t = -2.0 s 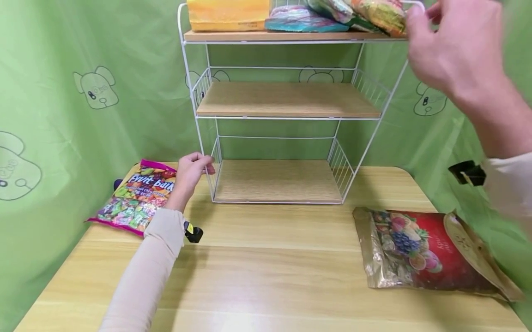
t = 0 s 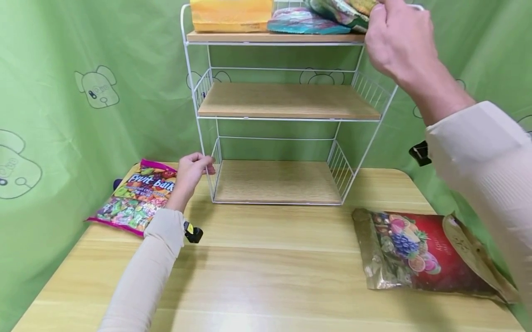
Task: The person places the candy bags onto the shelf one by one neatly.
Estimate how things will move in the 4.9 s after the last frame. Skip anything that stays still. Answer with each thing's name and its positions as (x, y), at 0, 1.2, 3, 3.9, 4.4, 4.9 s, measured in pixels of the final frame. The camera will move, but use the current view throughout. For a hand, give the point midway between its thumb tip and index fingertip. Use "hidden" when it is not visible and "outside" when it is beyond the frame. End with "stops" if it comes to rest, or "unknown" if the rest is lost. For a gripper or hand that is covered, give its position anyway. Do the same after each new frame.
small pink, orange and yellow candy bag: (363, 6) (378, 12) stops
right hand: (387, 2) (420, 3) unknown

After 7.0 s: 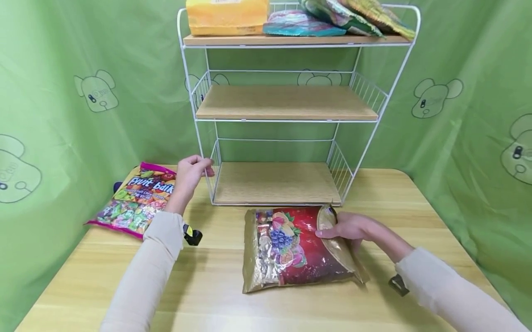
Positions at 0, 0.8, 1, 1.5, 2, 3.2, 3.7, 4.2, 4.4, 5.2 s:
right hand: (338, 234) (316, 205) (307, 201) (304, 202) (315, 198) (323, 229) (319, 215) (316, 219) stops

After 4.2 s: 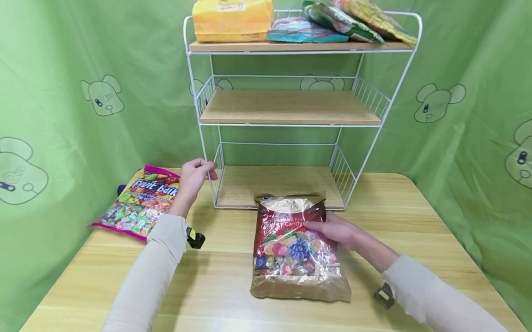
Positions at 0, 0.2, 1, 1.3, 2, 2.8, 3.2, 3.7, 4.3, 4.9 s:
large red and gold fruit candy bag: (295, 246) (296, 246) (298, 249) (298, 249) (295, 242) (308, 211) (318, 193) (323, 169) (307, 113) (300, 107)
right hand: (318, 223) (318, 228) (317, 227) (316, 222) (315, 214) (329, 180) (338, 158) (346, 120) (348, 84) (334, 88)

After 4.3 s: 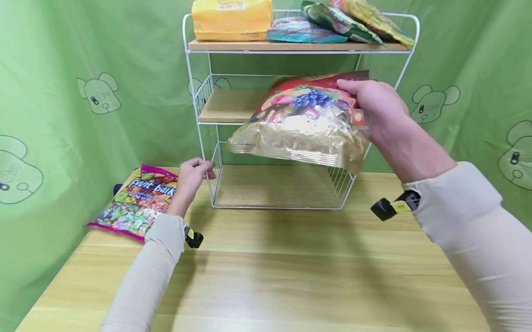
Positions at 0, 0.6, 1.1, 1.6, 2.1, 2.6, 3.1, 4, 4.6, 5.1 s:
large red and gold fruit candy bag: (306, 113) (298, 107) (302, 105) (302, 105) (300, 104) (295, 103) (269, 102) (247, 100) stops
right hand: (346, 84) (332, 88) (349, 84) (358, 72) (325, 109) (315, 117) (289, 117) (267, 112) (273, 106) (316, 104)

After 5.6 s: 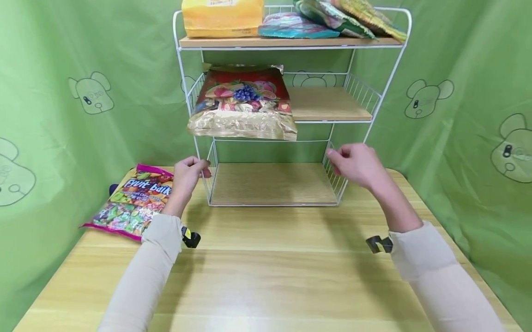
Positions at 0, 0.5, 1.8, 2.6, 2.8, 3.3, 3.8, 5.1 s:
left hand: (220, 165) (220, 165) (220, 165) (222, 165) (222, 163) (215, 165) (181, 170) (174, 191)
right hand: (343, 160) (361, 176) (356, 159) stops

